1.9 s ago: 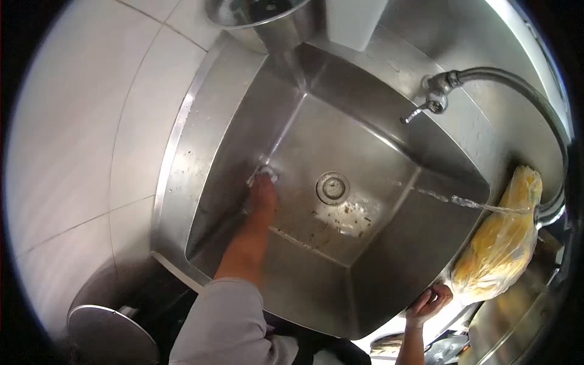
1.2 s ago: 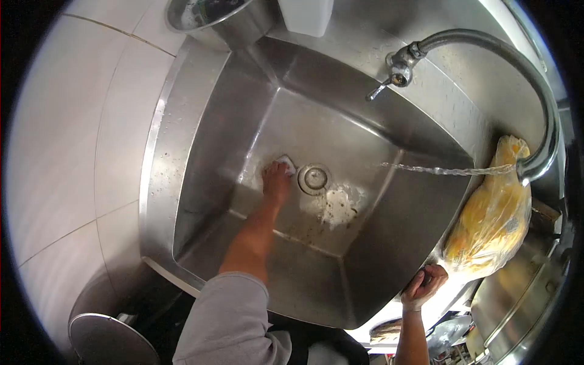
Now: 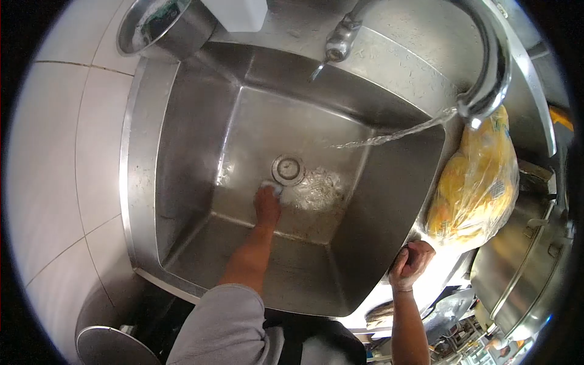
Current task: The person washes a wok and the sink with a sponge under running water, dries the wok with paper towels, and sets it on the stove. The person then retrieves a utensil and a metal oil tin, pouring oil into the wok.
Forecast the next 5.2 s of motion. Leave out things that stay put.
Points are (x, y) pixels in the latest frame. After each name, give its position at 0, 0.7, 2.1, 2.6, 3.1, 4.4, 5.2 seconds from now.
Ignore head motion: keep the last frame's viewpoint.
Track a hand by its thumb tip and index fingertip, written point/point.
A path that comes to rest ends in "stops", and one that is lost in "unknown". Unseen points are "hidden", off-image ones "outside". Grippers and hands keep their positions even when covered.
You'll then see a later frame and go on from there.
green and blue sponge: (271, 189) (285, 207) (283, 197) (346, 155) (344, 141) (156, 19) (156, 19)
chrome faucet lever: (318, 70) (318, 70) (347, 71) (362, 71) stops
left hand: (279, 200)/(276, 188) (282, 211)/(284, 204) (271, 196)/(281, 192) (354, 150)/(348, 133) (343, 153)/(340, 131) (340, 104)/(371, 100) (296, 214)/(296, 218)
right hand: (408, 248)/(411, 243) (409, 248)/(413, 243) (385, 83)/(378, 75) (375, 150)/(367, 141) (378, 159)/(369, 148) (408, 112)/(381, 107) (318, 224)/(324, 211)

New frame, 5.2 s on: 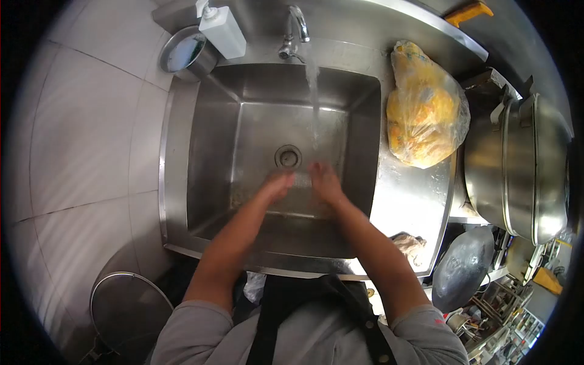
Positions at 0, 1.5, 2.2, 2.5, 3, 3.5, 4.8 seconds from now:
left hand: (292, 170)/(293, 176) (250, 182)/(239, 184) (255, 170)/(241, 173) (283, 168)/(273, 158) (300, 179)/(304, 167) (282, 150)/(279, 153) (385, 205)/(382, 196)
right hand: (309, 175)/(312, 165) (372, 220)/(380, 209) (367, 212)/(377, 204) (366, 213)/(378, 204) (365, 212)/(378, 202) (370, 213)/(381, 202) (399, 332)/(396, 335)

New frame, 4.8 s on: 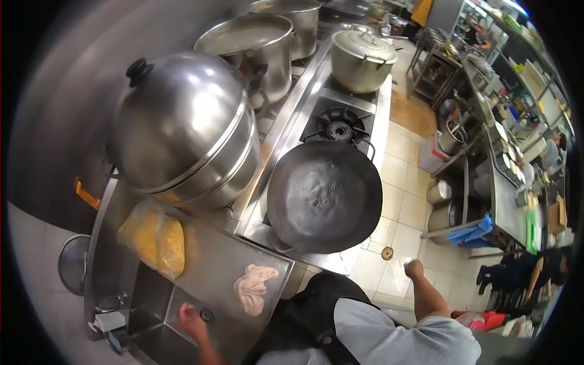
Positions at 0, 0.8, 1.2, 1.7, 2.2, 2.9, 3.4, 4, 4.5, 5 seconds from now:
black two-handled wok: (324, 197) (331, 203) (279, 274) outside (236, 344) (361, 178) (388, 177) hidden hidden hidden
blue cloth: (472, 232) (472, 232) (472, 232) (472, 232) (472, 232) (472, 232) (472, 232) (480, 229) (487, 236) (499, 251)
left hand: (192, 305)/(188, 304) (268, 245)/(268, 254) (186, 291)/(198, 300) outside outside (276, 260)/(277, 262) unknown
right hand: (404, 261)/(409, 263) (381, 137)/(379, 143) (361, 159)/(357, 169) (238, 313)/(240, 320) (266, 255)/(267, 265) (355, 144)/(351, 144) unknown

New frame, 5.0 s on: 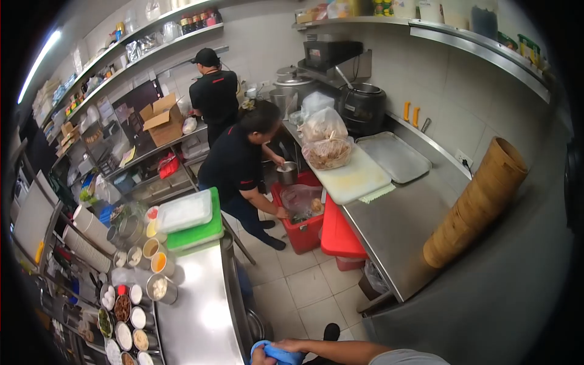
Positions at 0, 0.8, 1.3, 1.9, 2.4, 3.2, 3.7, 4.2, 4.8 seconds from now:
blue cloth: (276, 353) (258, 285) hidden hidden hidden hidden hidden hidden hidden
white paper towel: hidden hidden hidden hidden hidden (342, 106) (338, 100) (327, 91) (306, 94)
left hand: (262, 342)/(271, 340) (240, 277)/(244, 282) (232, 231)/(235, 230) (265, 152)/(266, 154) (290, 123)/(285, 122) (292, 123)/(291, 120) (292, 122)/(291, 120) (292, 121)/(291, 119) (289, 103)/(289, 104)
right hand: (270, 342)/(274, 349) (252, 265)/(264, 267) (263, 214)/(269, 217) (302, 125)/(304, 126) (304, 80)/(308, 80) (345, 104)/(348, 103) (341, 96)/(343, 97) (327, 91)/(329, 90) (315, 88)/(314, 90)

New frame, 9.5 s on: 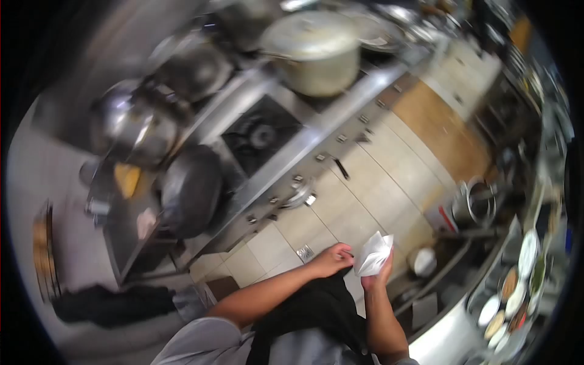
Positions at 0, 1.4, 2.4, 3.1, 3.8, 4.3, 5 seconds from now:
white paper towel: (374, 254) (166, 213) (170, 220) (181, 196) (178, 222) (182, 219) (190, 146)
left hand: (348, 258)/(349, 249) (151, 219)/(159, 221) (151, 221)/(159, 224) stops
right hand: (394, 248)/(379, 239) (168, 223)/(165, 212) (169, 228)/(169, 215) (178, 210)/(181, 195) (173, 227)/(184, 218) (176, 226)/(189, 219) (186, 161)/(188, 146)

